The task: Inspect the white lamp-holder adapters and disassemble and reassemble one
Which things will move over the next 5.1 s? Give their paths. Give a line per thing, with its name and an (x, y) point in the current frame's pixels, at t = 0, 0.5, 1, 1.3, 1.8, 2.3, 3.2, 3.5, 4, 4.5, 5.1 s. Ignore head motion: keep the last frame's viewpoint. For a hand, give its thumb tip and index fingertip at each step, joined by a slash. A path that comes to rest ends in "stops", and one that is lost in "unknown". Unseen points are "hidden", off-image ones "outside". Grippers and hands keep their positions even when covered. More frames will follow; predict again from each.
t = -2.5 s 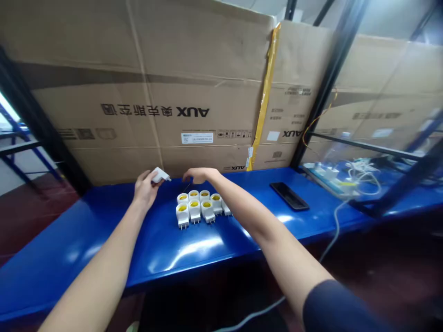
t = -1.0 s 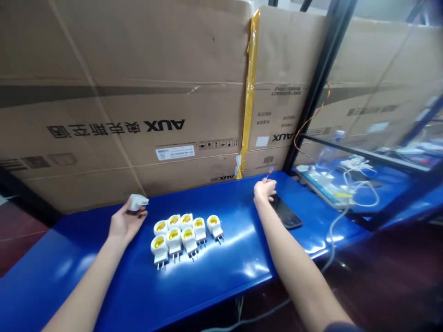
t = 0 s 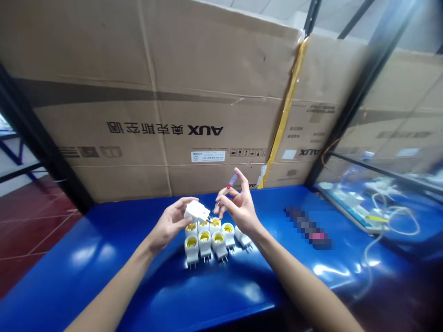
white lamp-holder adapter (socket housing): (197, 211) (190, 205) (191, 205) (184, 206) (170, 241) (177, 244) (185, 213) (183, 212) (198, 235) (192, 224) (186, 213)
small red-handled screwdriver: (228, 187) (239, 199) (218, 208) (213, 204) (236, 213) hidden hidden hidden hidden hidden (234, 190)
white lamp-holder adapter: (191, 229) (191, 229) (191, 229) (191, 229) (191, 229) (192, 229) (190, 208) stops
white lamp-holder adapter: (204, 226) (204, 226) (204, 226) (204, 226) (204, 226) (204, 224) (199, 200) stops
white lamp-holder adapter: (215, 225) (215, 225) (215, 225) (215, 225) (215, 225) (217, 225) (204, 208) stops
white lamp-holder adapter: (228, 233) (228, 233) (228, 233) (228, 233) (228, 233) (230, 234) (213, 215) (209, 216) stops
white lamp-holder adapter: (242, 237) (242, 237) (243, 237) (243, 237) (244, 238) (245, 243) (224, 222) (224, 228) stops
white lamp-holder adapter: (192, 248) (192, 248) (192, 248) (192, 248) (192, 248) (196, 251) (201, 228) stops
white lamp-holder adapter: (205, 243) (205, 243) (205, 243) (205, 243) (205, 243) (207, 243) (208, 239) (208, 239) (210, 238) (228, 233) (223, 204)
white lamp-holder adapter: (219, 243) (219, 243) (219, 243) (219, 243) (219, 243) (220, 243) (219, 248) (219, 248) (220, 245) (240, 240) (231, 201)
left hand: (197, 218)/(197, 201) (190, 206)/(192, 194) (190, 206)/(193, 202) (181, 200)/(190, 199) (186, 254)/(184, 225) (194, 258)/(194, 222) (202, 221)/(192, 204) (198, 215)/(183, 195) (214, 245)/(210, 235) unknown
right hand: (222, 197)/(234, 170) (236, 191)/(225, 198) (220, 209)/(221, 205) (221, 212)/(214, 214) (247, 247)/(234, 219) (232, 245)/(227, 228) (210, 216)/(214, 207) (218, 203)/(221, 198) (213, 259)/(219, 241) (233, 240)/(229, 228) (226, 205)/(224, 196)

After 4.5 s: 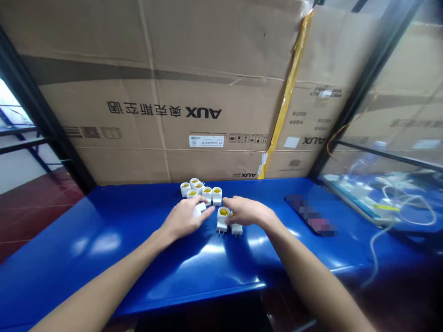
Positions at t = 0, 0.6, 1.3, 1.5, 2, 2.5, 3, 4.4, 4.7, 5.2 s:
white lamp-holder adapter (socket housing): (187, 205) (182, 197) (181, 188) (183, 192) (188, 198) (191, 199) (188, 194) hidden (189, 197) (189, 197)
small red-handled screwdriver: hidden (232, 177) (209, 189) (203, 193) (199, 202) (202, 200) (206, 200) stops
white lamp-holder adapter: (223, 218) (220, 190) (219, 187) (219, 186) (219, 186) (219, 186) (219, 186) (219, 186) (219, 186) hidden
white lamp-holder adapter: (236, 226) (229, 189) stops
right hand: (227, 223)/(224, 212) (223, 191)/(222, 183) (207, 193)/(202, 190) (206, 199)/(203, 201) (201, 207)/(201, 210) (203, 203)/(204, 208) (207, 201)/(208, 207) (209, 199)/(206, 199) (211, 199)/(209, 199) (214, 198)/(211, 199)

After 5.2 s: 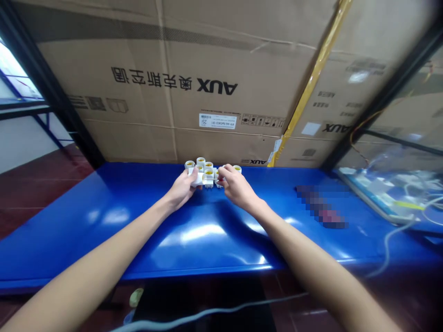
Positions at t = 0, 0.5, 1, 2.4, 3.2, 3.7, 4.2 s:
white lamp-holder adapter (socket housing): (196, 178) (209, 184) (206, 183) (206, 185) (208, 185) (210, 185) (206, 184)
small red-handled screwdriver: (215, 181) (220, 171) (220, 175) (220, 177) (218, 176) (221, 176) (222, 172)
left hand: (199, 167)/(202, 171) (206, 179)/(211, 174) (203, 179)/(209, 169) (204, 180)/(210, 174) (207, 180)/(211, 175) (206, 180)/(210, 176) (203, 180)/(209, 172)
right hand: (221, 180)/(218, 181) (219, 170)/(223, 164) (223, 169)/(215, 164) (222, 169)/(222, 172) (216, 172)/(215, 172) (218, 169)/(217, 170) (219, 168)/(218, 166)

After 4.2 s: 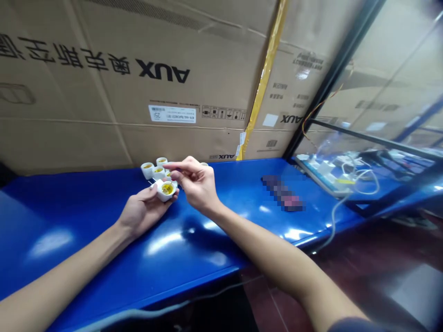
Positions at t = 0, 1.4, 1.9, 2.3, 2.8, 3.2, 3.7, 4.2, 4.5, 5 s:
white lamp-holder adapter (socket housing): (165, 189) (163, 191) (164, 191) (164, 190) (165, 190) (165, 189) (165, 189) (163, 187) (166, 192) (164, 199)
small red-handled screwdriver: (172, 175) (185, 158) (183, 160) (186, 156) (188, 156) (191, 155) (185, 172) (181, 204) (183, 191) (181, 193)
right hand: (167, 171)/(168, 168) (164, 165)/(179, 165) (170, 164)/(177, 166) (171, 162)/(183, 162) (180, 160)/(173, 158) (189, 152)/(182, 154) (173, 171)/(180, 179) (163, 181)/(165, 181) (162, 196)/(172, 191) (163, 201)/(168, 197)

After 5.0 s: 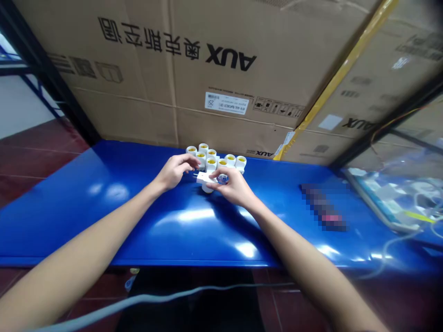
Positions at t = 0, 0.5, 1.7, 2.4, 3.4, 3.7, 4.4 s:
white lamp-holder adapter (socket housing): (206, 183) (216, 167) (206, 176) (201, 180) (197, 187) (184, 188) (183, 187)
small red-handled screwdriver: (224, 182) (234, 188) (254, 205) stops
flat white adapter cover: hidden hidden hidden (212, 175) (215, 179) (207, 174) (202, 173)
left hand: (191, 169)/(200, 166) (211, 182)/(208, 155) (212, 176)/(213, 175) (208, 179)/(208, 177) (214, 191)/(213, 180) (207, 183)/(206, 173) (202, 180)/(201, 178)
right hand: (206, 184)/(210, 181) (220, 163)/(221, 169) (233, 171)/(239, 177) (207, 184)/(207, 179) (211, 183)/(212, 179) (220, 158)/(221, 175) (207, 170)/(215, 182)

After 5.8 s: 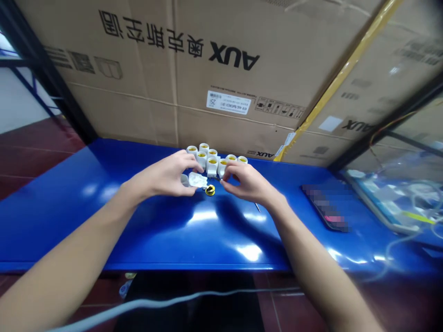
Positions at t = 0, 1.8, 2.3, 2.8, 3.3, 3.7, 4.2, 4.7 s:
flat white adapter cover: (198, 181) (194, 204) stops
small metal contact piece: hidden hidden (221, 180) (222, 181) (222, 180) (216, 179) (211, 174) hidden
left hand: (194, 188)/(204, 177) (186, 170)/(182, 167) (187, 174)/(179, 180) (204, 186)/(203, 185) (208, 173)/(207, 174) (219, 181)/(216, 178) (215, 172)/(210, 171) (200, 191)/(201, 192)
right hand: (222, 182)/(224, 185) (195, 182)/(199, 190) (221, 184)/(231, 200) (223, 183)/(225, 185) (223, 181)/(225, 184) (219, 180)/(222, 186) (209, 177)/(213, 178) (216, 182)/(208, 183)

